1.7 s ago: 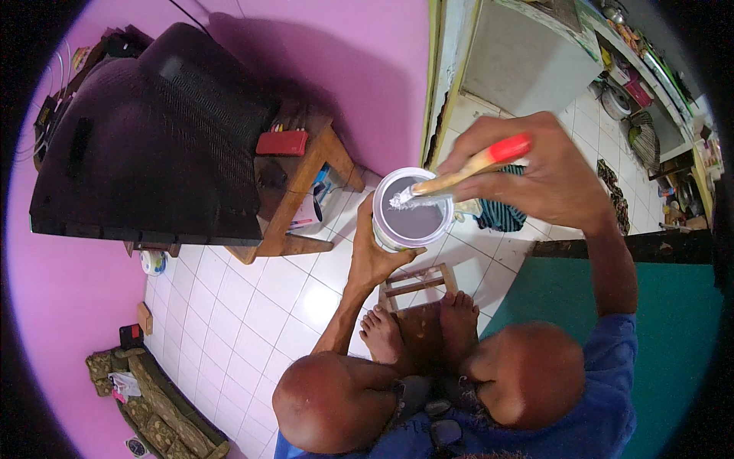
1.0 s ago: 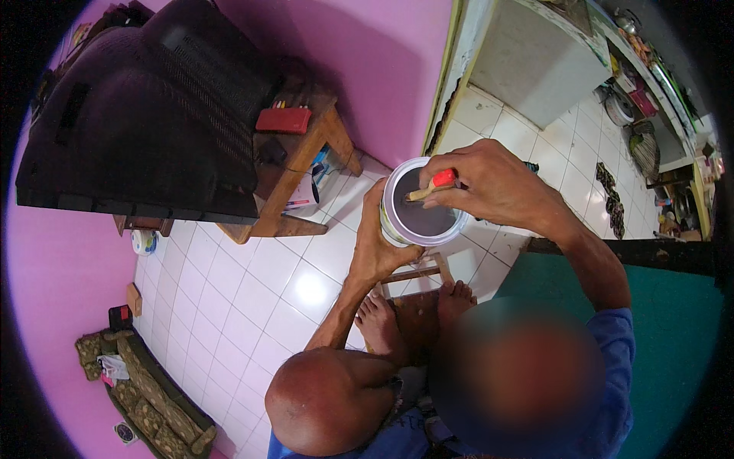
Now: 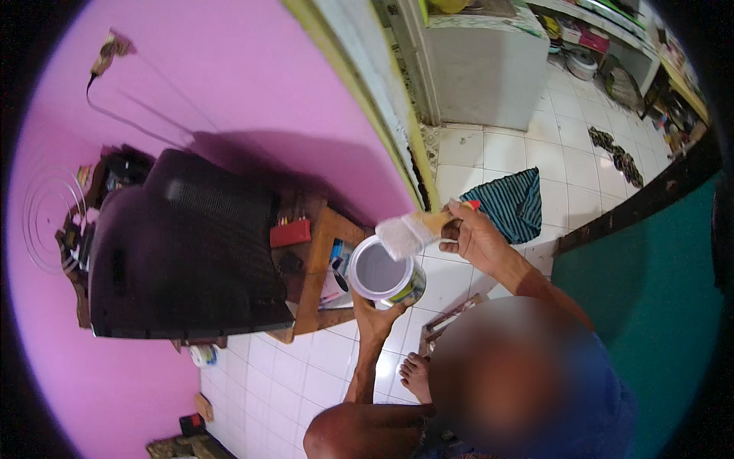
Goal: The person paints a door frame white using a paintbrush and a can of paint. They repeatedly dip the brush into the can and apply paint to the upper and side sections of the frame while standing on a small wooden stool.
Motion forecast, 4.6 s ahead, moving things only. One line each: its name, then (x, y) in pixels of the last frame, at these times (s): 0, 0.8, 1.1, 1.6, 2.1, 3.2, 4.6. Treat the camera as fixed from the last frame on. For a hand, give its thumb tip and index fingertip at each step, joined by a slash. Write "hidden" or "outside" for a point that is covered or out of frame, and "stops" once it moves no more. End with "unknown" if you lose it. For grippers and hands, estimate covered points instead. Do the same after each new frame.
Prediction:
paintbrush with red-tipped wooden handle: (427, 226) (440, 94) (432, 40) (415, 107) (420, 115) (422, 26) outside
open paint can: (388, 273) (369, 293) (371, 291) (370, 291) (370, 291) (372, 290) (375, 283)
left hand: (411, 300)/(372, 270) (391, 319)/(355, 293) (392, 316)/(360, 292) (393, 318)/(357, 292) (393, 317)/(358, 291) (397, 314)/(361, 288) (397, 308)/(361, 285)
right hand: (458, 199)/(445, 207) (446, 84)/(444, 87) (449, 41)/(442, 41) (424, 122)/(422, 107) (423, 123)/(423, 105) (428, 14)/(426, 17) outside

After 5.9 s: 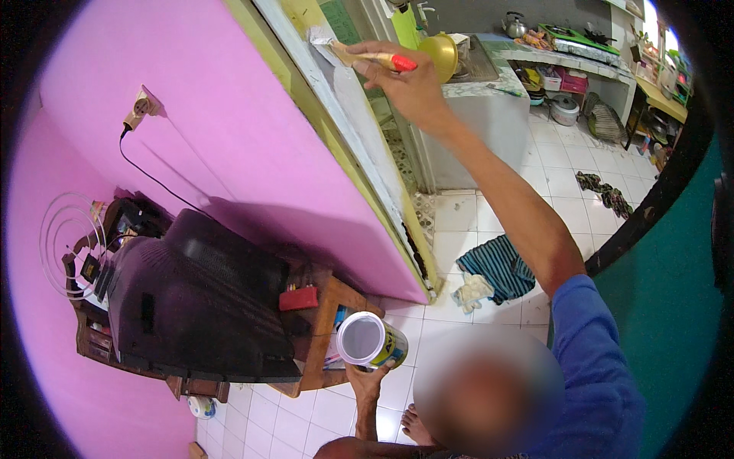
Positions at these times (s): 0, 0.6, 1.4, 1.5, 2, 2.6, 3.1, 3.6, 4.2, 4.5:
paintbrush with red-tipped wooden handle: (356, 55) (381, 68) (426, 123) (410, 115) (403, 138) (413, 164) (443, 189) (406, 171) (417, 197) (426, 203)
right hand: (366, 57)/(360, 45) (386, 76)/(381, 63) (431, 127)/(428, 122) (407, 129)/(403, 115) (404, 145)/(399, 133) (415, 172)/(412, 161) (454, 185)/(451, 187) (407, 178)/(407, 170) (420, 203)/(418, 197) (432, 206)/(428, 201)

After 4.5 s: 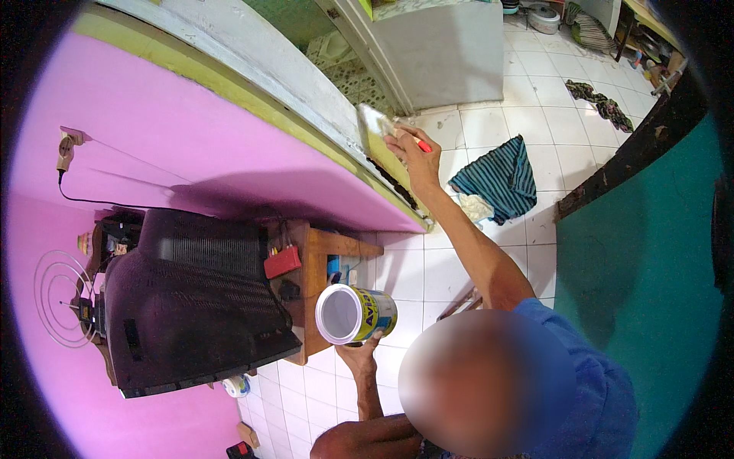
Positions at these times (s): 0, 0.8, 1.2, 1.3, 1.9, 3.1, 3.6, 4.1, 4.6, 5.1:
paintbrush with red-tipped wooden handle: (392, 130) (384, 140) (387, 116) (374, 85) (394, 136) (349, 50) (347, 116) (323, 148) (342, 55) (367, 67)
right hand: (400, 132)/(396, 127) (380, 141)/(382, 128) (386, 104)/(391, 114) (378, 71)/(379, 83) (401, 149)/(400, 131) (348, 31)/(346, 40) (349, 138)/(341, 123) (330, 177)/(319, 165) (341, 39)/(336, 41) (393, 60)/(380, 60)

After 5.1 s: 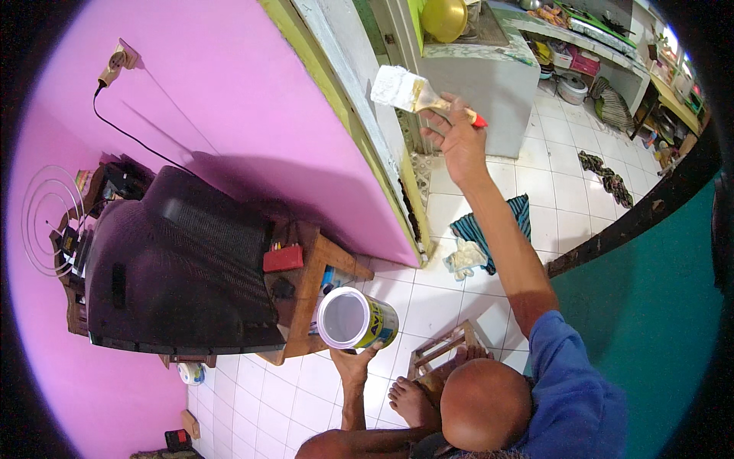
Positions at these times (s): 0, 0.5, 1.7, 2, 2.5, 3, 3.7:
paintbrush with red-tipped wooden handle: (427, 99) (426, 100) (393, 154) (386, 97) (408, 169) (421, 198) (387, 306)
open paint can: (357, 319) (357, 319) (372, 316) (372, 314) (368, 318) (374, 312) (397, 311)
left hand: (381, 342)/(347, 320) (382, 341)/(347, 321) (398, 340)/(358, 313) (398, 339)/(357, 311) (393, 343)/(352, 317) (393, 339)/(353, 312) (411, 337)/(364, 302)
right hand: (453, 100)/(437, 96) (454, 95)/(438, 95) (402, 158)/(389, 148) (396, 108)/(378, 99) (415, 175)/(404, 170) (429, 204)/(418, 197) (390, 315)/(381, 304)

